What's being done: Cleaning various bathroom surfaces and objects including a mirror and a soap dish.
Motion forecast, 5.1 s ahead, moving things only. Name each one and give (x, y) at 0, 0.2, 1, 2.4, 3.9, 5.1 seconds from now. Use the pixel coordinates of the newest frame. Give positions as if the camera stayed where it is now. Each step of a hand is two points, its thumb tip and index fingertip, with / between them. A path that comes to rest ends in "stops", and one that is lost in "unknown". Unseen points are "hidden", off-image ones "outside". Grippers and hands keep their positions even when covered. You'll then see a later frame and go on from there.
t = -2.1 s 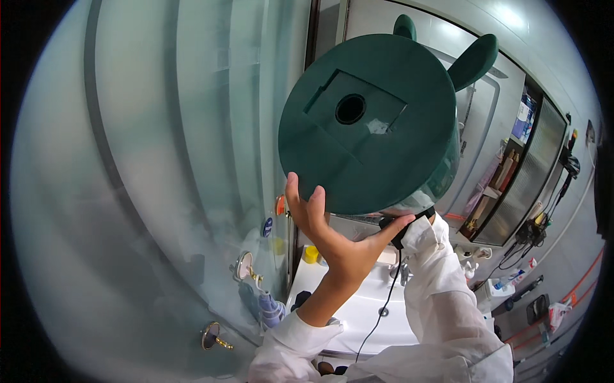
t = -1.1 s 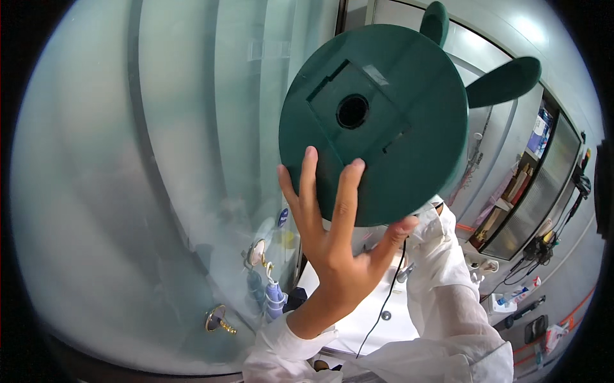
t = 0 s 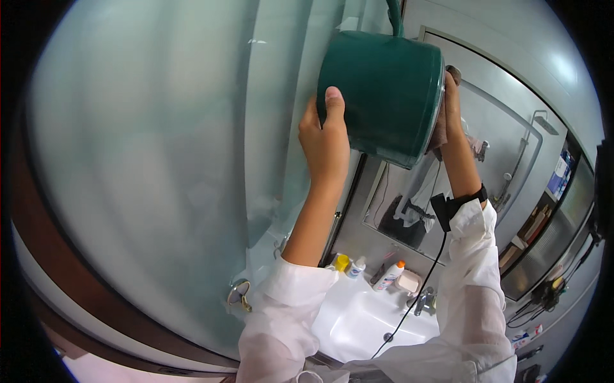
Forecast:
green rabbit-eared toilet paper holder: (382, 96) (386, 90) (392, 80) (392, 60) (381, 75) (384, 86)
brown cleaning cloth: (444, 110) (446, 108) (457, 94) hidden (473, 122) (414, 137)
left hand: (335, 86)/(337, 88) (335, 75)/(332, 82) (340, 72)/(338, 57) (419, 78)/(364, 23) (397, 129)/(374, 56) (433, 53)/(424, 20)
right hand: (441, 69)/(429, 68) (442, 65)/(430, 66) (451, 55)/(439, 59) (448, 47)/(437, 45) (479, 107)/(467, 94) (433, 121)/(410, 109)

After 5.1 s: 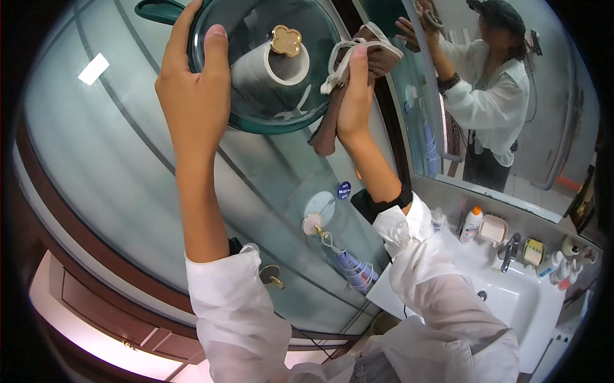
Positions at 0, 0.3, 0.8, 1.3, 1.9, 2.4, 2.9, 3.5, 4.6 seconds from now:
green rabbit-eared toilet paper holder: (266, 62) (248, 58) (267, 63) (268, 70) (275, 62) (253, 60) stops
brown cleaning cloth: (353, 77) (284, 95) (347, 54) (325, 110) (296, 190) (396, 115) (180, 38) (237, 100) (252, 20)
left hand: (223, 21)/outside (219, 23)/(204, 3) (216, 26)/(204, 5) (215, 28)/(202, 5) (223, 22)/outside (230, 152)/(210, 151) (363, 125)/(371, 93) (329, 100)/(332, 65) (267, 100)/(197, 87)
right hand: (356, 46)/(333, 49) (281, 79)/(335, 46) (346, 7)/(313, 6) (332, 46)/(296, 39) (322, 158)/(286, 161) (384, 92)/(407, 42) (130, 40)/(126, 22) (238, 117)/(228, 110) (283, 29)/outside

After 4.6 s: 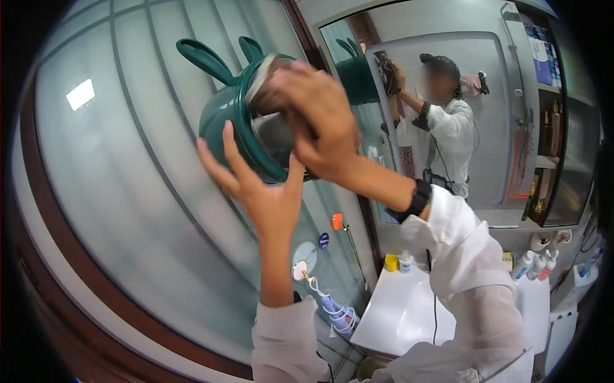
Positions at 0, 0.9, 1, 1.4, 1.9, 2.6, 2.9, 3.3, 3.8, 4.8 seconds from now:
brown cleaning cloth: (283, 96) (303, 134) (305, 125) (282, 116) (278, 124) (319, 132) (325, 141) (331, 189) (366, 266) (320, 364)
wood-framed frosted glass sliding door: (72, 282) (72, 282) (72, 282) (72, 282) (72, 282) (72, 282) (72, 282) (72, 282) (72, 282) (180, 366)
left hand: (279, 157)/(224, 138) (272, 149)/(209, 129) (271, 148)/(214, 128) (259, 154)/(213, 130) (261, 159)/(212, 135) (262, 158)/(212, 133) (260, 156)/(211, 132) (274, 147)/(215, 124) (270, 359)/(233, 350) outside
right hand: (299, 105)/(283, 77) (305, 127)/(315, 97) (304, 115)/(309, 86) (280, 116)/(268, 91) (275, 139)/(257, 116) (323, 131)/(302, 112) (331, 132)/(309, 113) (335, 185)/(310, 168) (367, 255)/(357, 237) (318, 354)/(319, 342)

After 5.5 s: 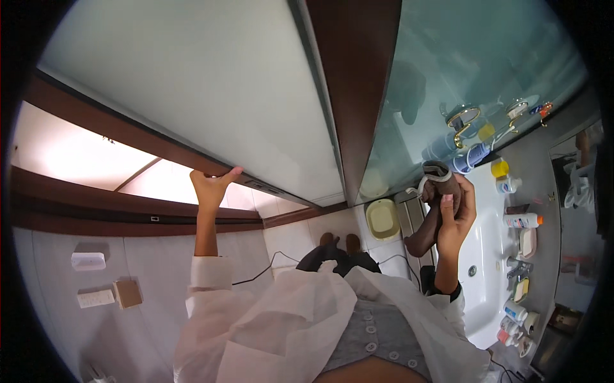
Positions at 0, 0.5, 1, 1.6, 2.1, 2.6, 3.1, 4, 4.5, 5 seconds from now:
brown cleaning cloth: (435, 203) (374, 212) (269, 161) (206, 167) (173, 180) (82, 198) (144, 211) (29, 199) hidden hidden
wood-framed frosted glass sliding door: (230, 91) (155, 134) (111, 173) hidden hidden hidden hidden hidden hidden hidden
left hand: (239, 166)/(226, 174) (194, 187)/(184, 185) (172, 204)/(157, 207) (173, 203)/(144, 209) (177, 210)/(139, 214) (200, 236)/(178, 235) (180, 247)/(162, 241) (111, 224)/(86, 227) (112, 224)/(88, 225) (101, 201)/(87, 199)
right hand: (447, 192)/(450, 176) (380, 199)/(379, 180) (290, 165)/(260, 150) (221, 160)/(192, 157) (183, 173)/(160, 176) (85, 196)/(75, 201) (147, 220)/(134, 222) unknown

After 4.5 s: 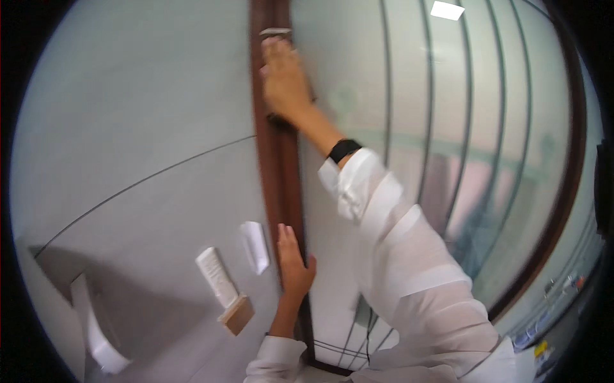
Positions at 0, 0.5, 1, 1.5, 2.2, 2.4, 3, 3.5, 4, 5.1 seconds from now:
brown cleaning cloth: (283, 72) (412, 61) (395, 109) (541, 108) (560, 100) (541, 171) (519, 177) (511, 167) (454, 165) (314, 277)
left hand: (310, 255)/(289, 227) (340, 232)/(315, 214) (319, 230)/(300, 216) (324, 230)/(298, 217) (321, 231)/(301, 217) (317, 230)/(298, 217) (420, 265)/(416, 239) (422, 290)/(433, 268) (385, 281)/(389, 254) (349, 337)/(340, 314)
right hand: (265, 68)/(267, 41) (411, 46)/(405, 17) (395, 113)/(378, 89) (535, 104)/(540, 80) (559, 100)/(561, 76) (542, 178)/(552, 158) (510, 190)/(516, 166) (507, 148)/(507, 124) (445, 155)/(430, 130) (311, 282)/(298, 271)

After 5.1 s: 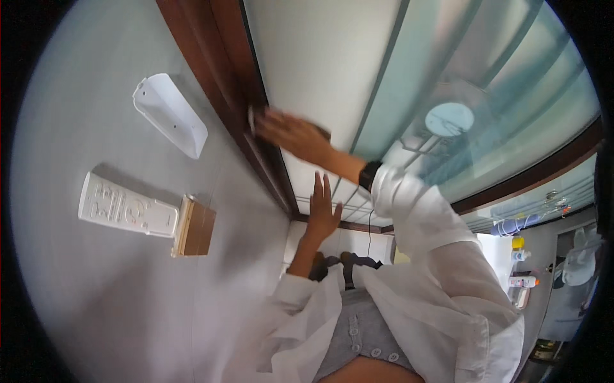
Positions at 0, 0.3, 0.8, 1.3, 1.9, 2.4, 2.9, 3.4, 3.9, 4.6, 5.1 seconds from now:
brown cleaning cloth: (286, 127) (297, 143) (325, 110) (370, 113) (377, 171) (408, 168) (440, 165) (497, 132) (512, 139) (474, 190) (467, 195)
left hand: (341, 202)/(326, 172) (322, 190)/(306, 161) (352, 192)/(330, 165) (413, 177)/(386, 138) (408, 204)/(388, 176) (509, 175)/(509, 120) (475, 209)/(461, 177) (504, 200)/(503, 166) (507, 195)/(509, 164) (451, 224)/(449, 204) (444, 235)/(439, 218)
right hand: (282, 135)/(262, 124) (297, 151)/(275, 143) (328, 130)/(308, 115) (379, 132)/(355, 119) (377, 181)/(361, 172) (494, 106)/(500, 81) (442, 174)/(430, 168) (485, 154)/(495, 139) (498, 155)/(509, 138) (464, 191)/(481, 185) (457, 196)/(478, 192)

